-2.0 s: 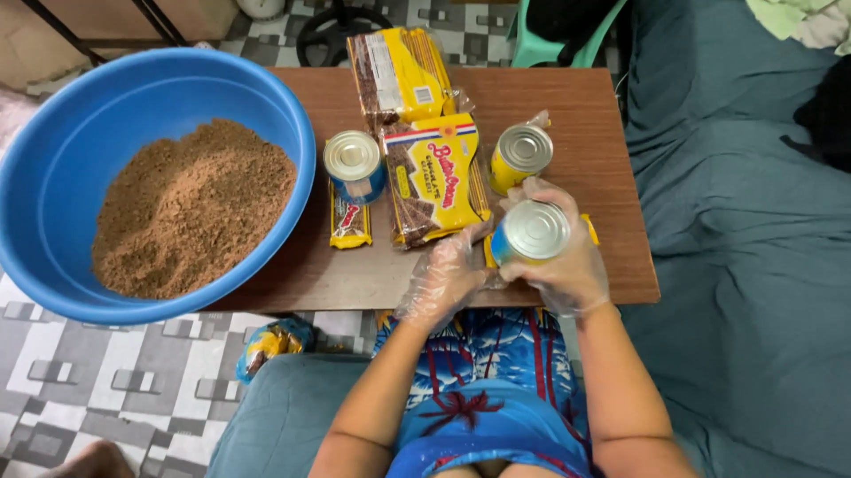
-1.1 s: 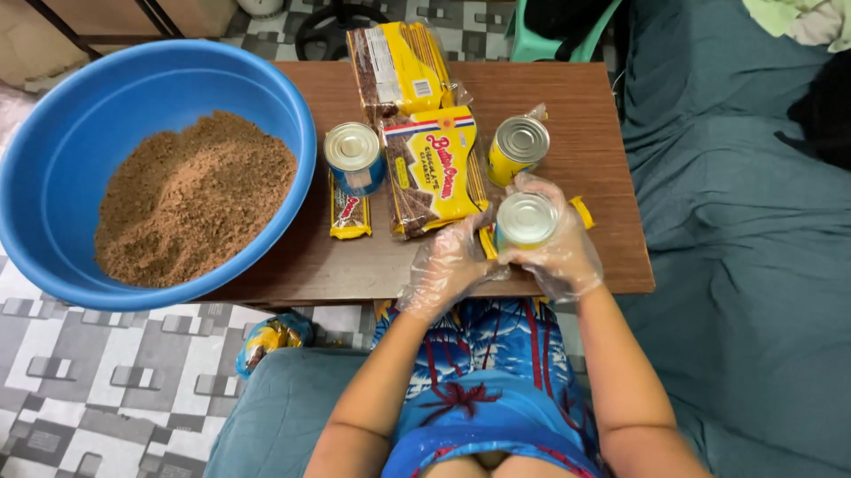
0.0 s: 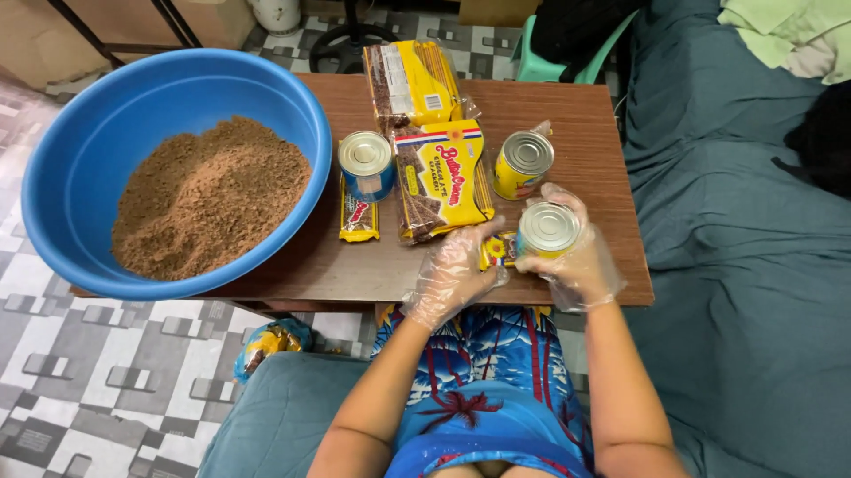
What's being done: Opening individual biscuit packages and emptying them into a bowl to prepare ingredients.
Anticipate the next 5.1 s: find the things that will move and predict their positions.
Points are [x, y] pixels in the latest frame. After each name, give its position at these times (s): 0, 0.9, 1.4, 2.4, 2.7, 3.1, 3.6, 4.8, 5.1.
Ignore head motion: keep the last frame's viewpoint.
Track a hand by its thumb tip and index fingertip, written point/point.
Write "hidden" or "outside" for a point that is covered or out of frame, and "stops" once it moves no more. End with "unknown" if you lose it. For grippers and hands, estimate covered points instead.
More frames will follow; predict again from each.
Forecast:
blue and yellow tin can: [547, 232] [554, 236] [557, 233] [562, 223] [578, 222] [603, 222] [599, 225] [568, 225] [586, 220]
left hand: [499, 272]/[501, 223] [492, 270]/[492, 246] [512, 274]/[519, 237] [517, 271]/[515, 257] [518, 270]/[515, 260] [518, 269]/[517, 259] [516, 265]/[514, 258] [521, 271]/[514, 228] [517, 271]/[513, 228]
right hand: [516, 273]/[556, 195] [527, 282]/[561, 201] [527, 273]/[564, 200] [532, 262]/[567, 192] [549, 249]/[592, 178] [569, 261]/[606, 187] [557, 272]/[597, 188] [536, 267]/[569, 195] [537, 260]/[585, 182]

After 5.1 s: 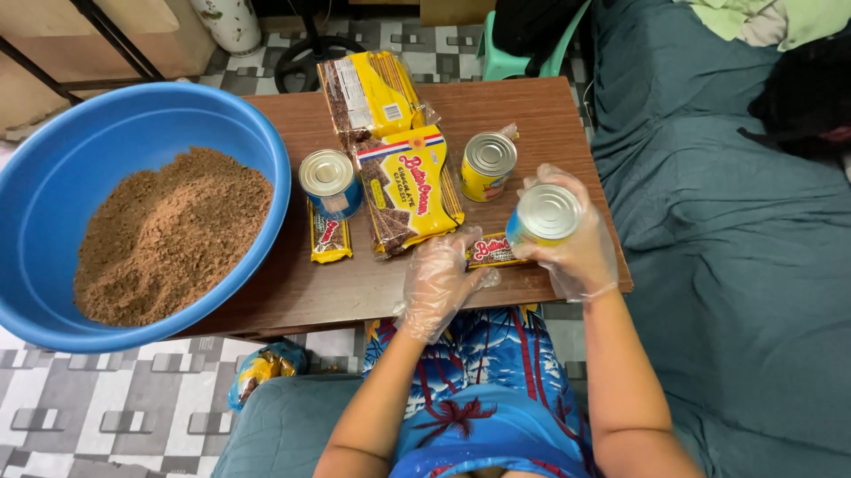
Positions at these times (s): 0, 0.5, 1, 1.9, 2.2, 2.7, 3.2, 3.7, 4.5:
blue and yellow tin can: [544, 219] [531, 220] [506, 224] [511, 219] [510, 221] [500, 241] [510, 237] [509, 241] [524, 236]
left hand: [489, 274]/[480, 232] [483, 274]/[473, 226] [484, 270]/[467, 222] [483, 273]/[468, 219] [484, 275]/[469, 219] [495, 278]/[470, 221] [484, 280]/[471, 221] [490, 293]/[483, 228] [483, 276]/[484, 251]
right hand: [501, 264]/[539, 181] [495, 264]/[530, 184] [477, 266]/[508, 181] [477, 263]/[506, 186] [477, 264]/[508, 185] [472, 282]/[500, 206] [477, 271]/[516, 200] [476, 282]/[505, 207] [488, 284]/[524, 204]

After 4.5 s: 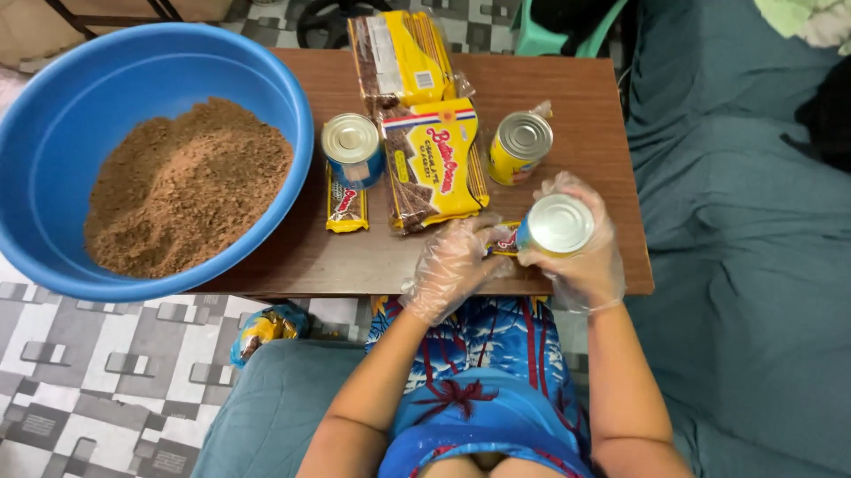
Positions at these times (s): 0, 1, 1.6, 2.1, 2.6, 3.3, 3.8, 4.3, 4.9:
blue and yellow tin can: [555, 227] [578, 219] [581, 220] [582, 218] [570, 213] [561, 212] [584, 218] [581, 218] [605, 218]
left hand: [503, 263]/[507, 237] [506, 263]/[510, 250] [516, 266]/[525, 252] [521, 259]/[525, 244] [512, 261]/[511, 243] [516, 263]/[510, 222] [519, 259]/[508, 221] [523, 264]/[524, 244] [518, 259]/[520, 243]
right hand: [510, 272]/[559, 192] [537, 246]/[592, 184] [540, 249]/[594, 185] [543, 253]/[588, 182] [534, 245]/[580, 180] [524, 247]/[569, 177] [547, 253]/[595, 177] [545, 242]/[601, 183] [561, 240]/[619, 178]

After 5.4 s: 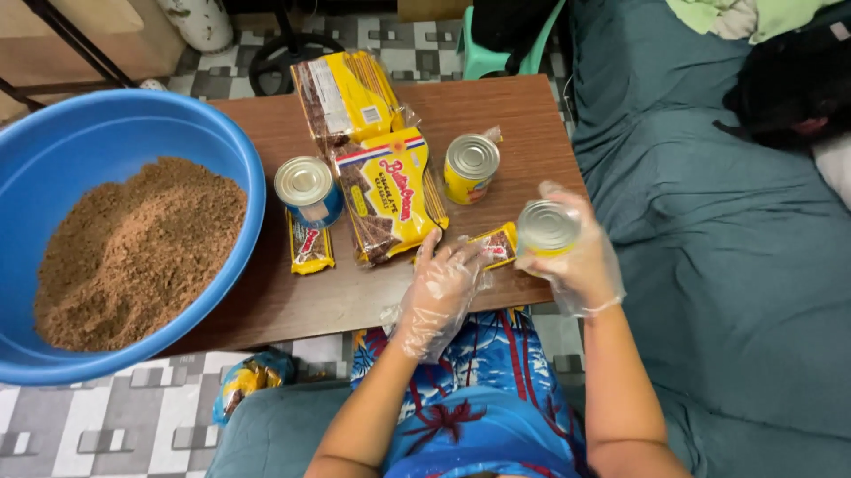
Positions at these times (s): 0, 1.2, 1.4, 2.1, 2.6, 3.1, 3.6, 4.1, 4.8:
left hand: [481, 273]/[487, 259] [485, 275]/[491, 261] [485, 275]/[490, 263] [482, 272]/[487, 263] [479, 277]/[476, 262] [463, 289]/[451, 254] [462, 289]/[457, 258] [451, 284]/[455, 262] [455, 289]/[460, 268]
right hand: [514, 268]/[550, 196] [505, 257]/[545, 184] [507, 274]/[529, 197] [517, 275]/[538, 201] [517, 270]/[552, 204] [519, 253]/[564, 190] [519, 256]/[569, 191] [521, 269]/[563, 203] [519, 262]/[555, 198]

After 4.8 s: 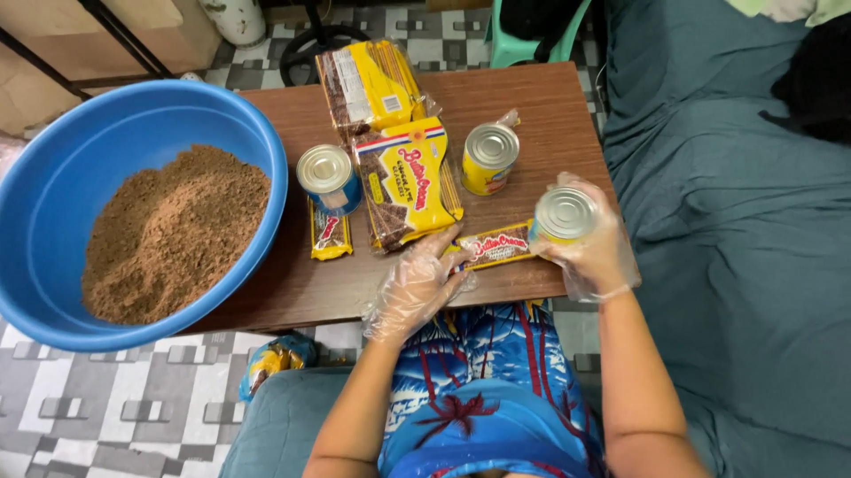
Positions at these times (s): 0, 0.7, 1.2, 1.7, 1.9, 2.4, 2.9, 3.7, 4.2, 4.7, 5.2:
blue and yellow tin can: [562, 219] [561, 225] [548, 219] [515, 227] [526, 222] [527, 221] [493, 232] [484, 238] [479, 240] stops
left hand: [465, 275]/[471, 255] [465, 275]/[455, 229] [462, 277]/[453, 232] [461, 279]/[454, 233] [464, 280]/[458, 233] [464, 278]/[455, 229] [464, 280]/[452, 229] [466, 286]/[453, 232] [462, 285]/[451, 232] [464, 285]/[452, 232] [468, 280]/[459, 225]
right hand: [530, 249]/[570, 185] [523, 269]/[560, 188] [509, 265]/[546, 184] [486, 271]/[515, 196] [496, 256]/[529, 186] [494, 251]/[545, 181] [461, 271]/[508, 186] [454, 281]/[481, 202] [455, 283]/[481, 202] [462, 299]/[471, 213] [464, 293]/[467, 210]

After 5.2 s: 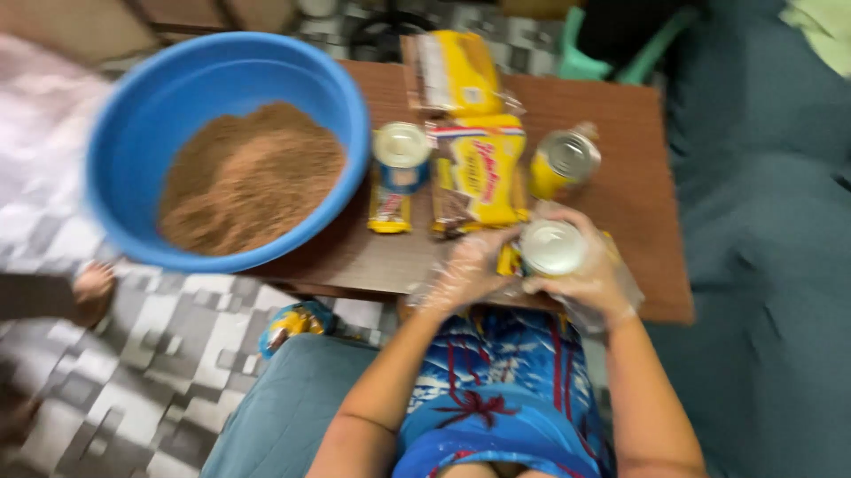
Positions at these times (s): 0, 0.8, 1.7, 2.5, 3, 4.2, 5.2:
blue and yellow tin can: [549, 250] [584, 248] [626, 247] [644, 247] [646, 249] [647, 213] [634, 209]
small yellow and brown biscuit packet: [556, 255] [554, 262] [554, 261] [560, 259] [560, 260] [557, 259] [576, 221]
left hand: [524, 282]/[527, 226] [519, 289]/[522, 235] [520, 285]/[519, 234] [518, 285]/[522, 231] [517, 284]/[522, 231] [516, 280]/[521, 227] [533, 266]/[525, 209]
right hand: [525, 292]/[544, 213] [543, 285]/[592, 207] [577, 272]/[651, 202] [603, 283]/[660, 210] [610, 282]/[657, 215] [599, 237]/[667, 180] [560, 237]/[582, 225]

